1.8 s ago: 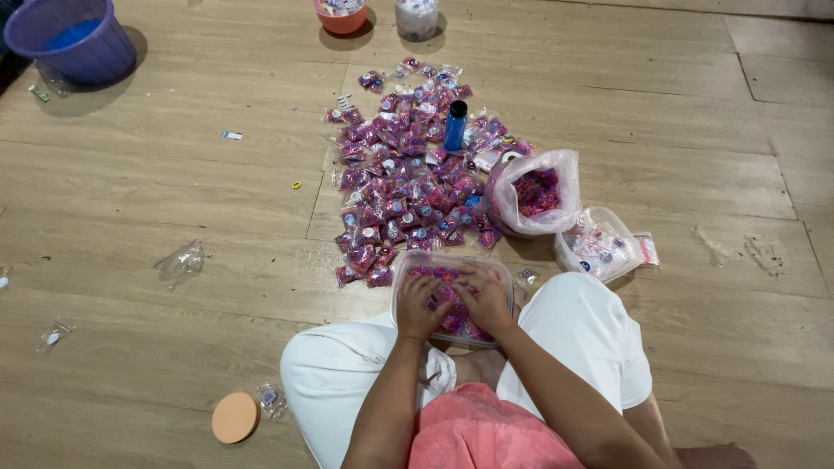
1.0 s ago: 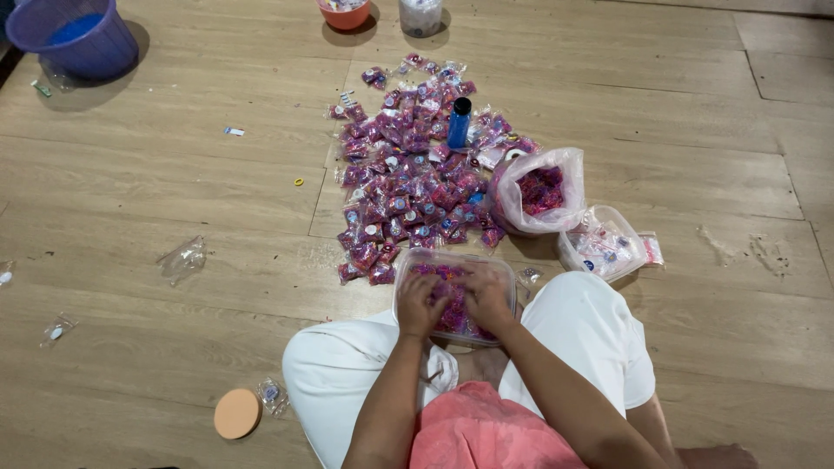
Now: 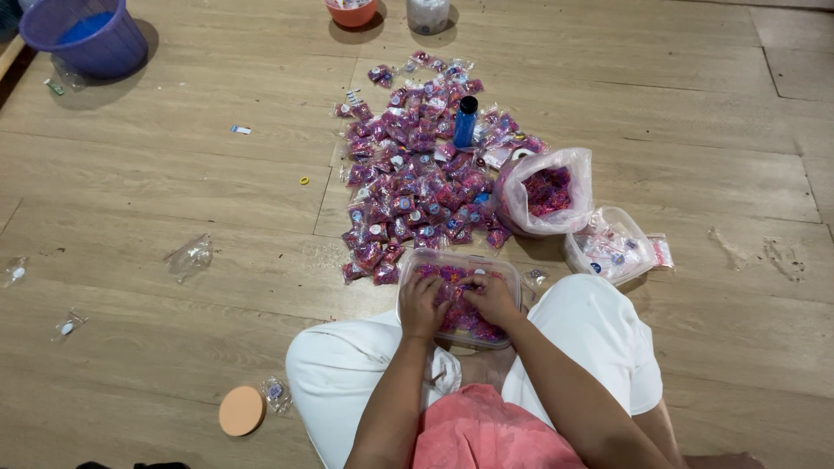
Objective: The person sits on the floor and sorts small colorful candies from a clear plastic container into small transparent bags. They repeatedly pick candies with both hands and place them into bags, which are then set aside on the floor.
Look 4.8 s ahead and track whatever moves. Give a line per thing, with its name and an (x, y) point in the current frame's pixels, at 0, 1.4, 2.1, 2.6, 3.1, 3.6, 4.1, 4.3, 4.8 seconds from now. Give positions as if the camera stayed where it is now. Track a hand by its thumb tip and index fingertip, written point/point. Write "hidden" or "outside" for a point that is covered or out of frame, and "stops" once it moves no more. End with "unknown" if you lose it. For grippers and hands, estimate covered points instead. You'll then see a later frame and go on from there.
right hand: (464, 295)/(458, 282) (458, 316)/(448, 297) (462, 324)/(449, 306) (458, 314)/(446, 293) (458, 318)/(446, 300) (457, 332)/(458, 323) (464, 299)/(460, 294) (462, 290)/(461, 277) (456, 298)/(453, 288)

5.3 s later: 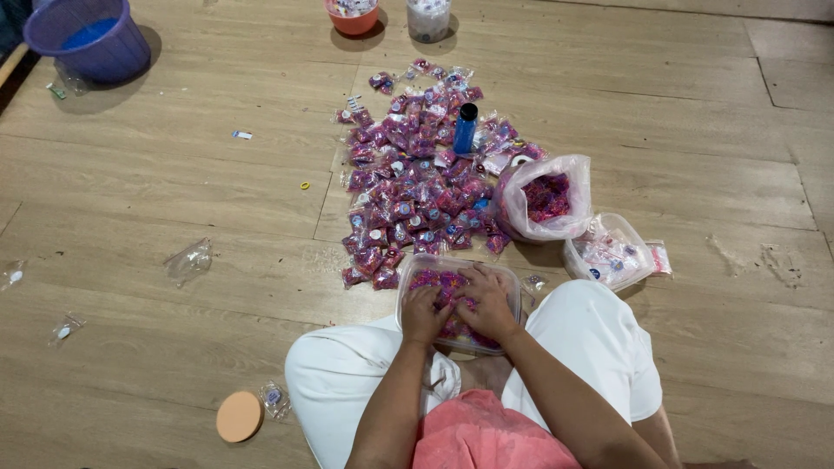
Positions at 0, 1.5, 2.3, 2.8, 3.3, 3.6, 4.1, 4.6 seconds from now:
left hand: (451, 307)/(442, 287) (452, 302)/(428, 275) (444, 298)/(440, 283) (442, 299)/(439, 286) stops
right hand: (460, 304)/(455, 297) (460, 284)/(453, 288) (453, 296)/(458, 284) (443, 313)/(441, 297) (447, 298)/(450, 285) (449, 295)/(455, 287) (449, 305)/(443, 288) (459, 291)/(460, 278)

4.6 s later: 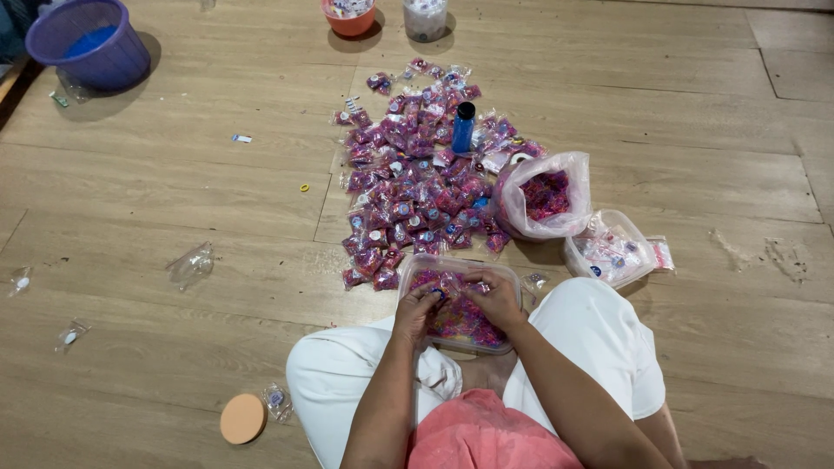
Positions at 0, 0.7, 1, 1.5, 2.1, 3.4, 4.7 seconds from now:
left hand: (441, 295)/(436, 284) (435, 293)/(429, 280) (439, 294)/(433, 281) (440, 294)/(435, 282) (441, 296)/(437, 283) (442, 297)/(440, 286) (457, 312)/(454, 297)
right hand: (463, 290)/(463, 277) (484, 272)/(487, 249) (457, 294)/(479, 247) (481, 269)/(478, 268) (457, 297)/(457, 281) (451, 305)/(449, 288) (458, 314)/(448, 304)

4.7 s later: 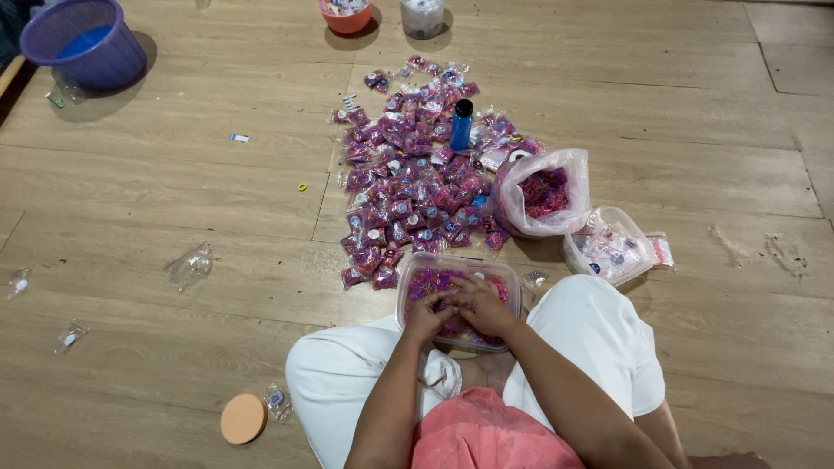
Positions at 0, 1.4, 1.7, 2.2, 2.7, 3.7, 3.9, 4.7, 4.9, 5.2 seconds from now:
left hand: (457, 309)/(454, 294) (456, 311)/(453, 297) (457, 312)/(455, 297) (459, 318)/(459, 304) (458, 317)/(459, 303) (449, 301)/(437, 279) (449, 302)/(437, 277) (454, 314)/(447, 287) stops
right hand: (457, 312)/(447, 302) (459, 300)/(453, 296) (461, 299)/(458, 288) (463, 302)/(459, 298) (465, 303)/(462, 302) (468, 324)/(472, 331) (474, 308)/(476, 316) (452, 300)/(447, 292) (447, 301)/(442, 297) (456, 305)/(448, 295)

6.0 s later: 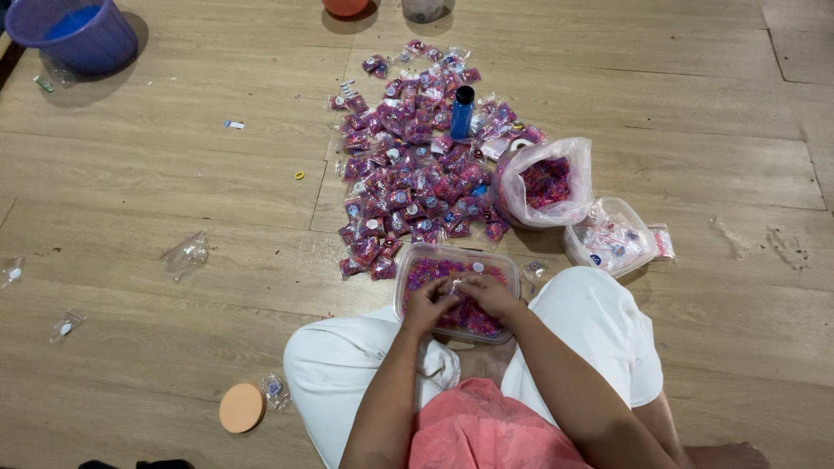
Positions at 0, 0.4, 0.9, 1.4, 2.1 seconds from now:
left hand: (453, 297)/(448, 277) (443, 285)/(448, 281) (439, 283)/(444, 275) (438, 284)/(442, 274) (445, 283)/(448, 283)
right hand: (455, 284)/(452, 291) (454, 289)/(453, 274) (453, 299)/(446, 283) (452, 294)/(446, 280) (447, 299)/(446, 288)

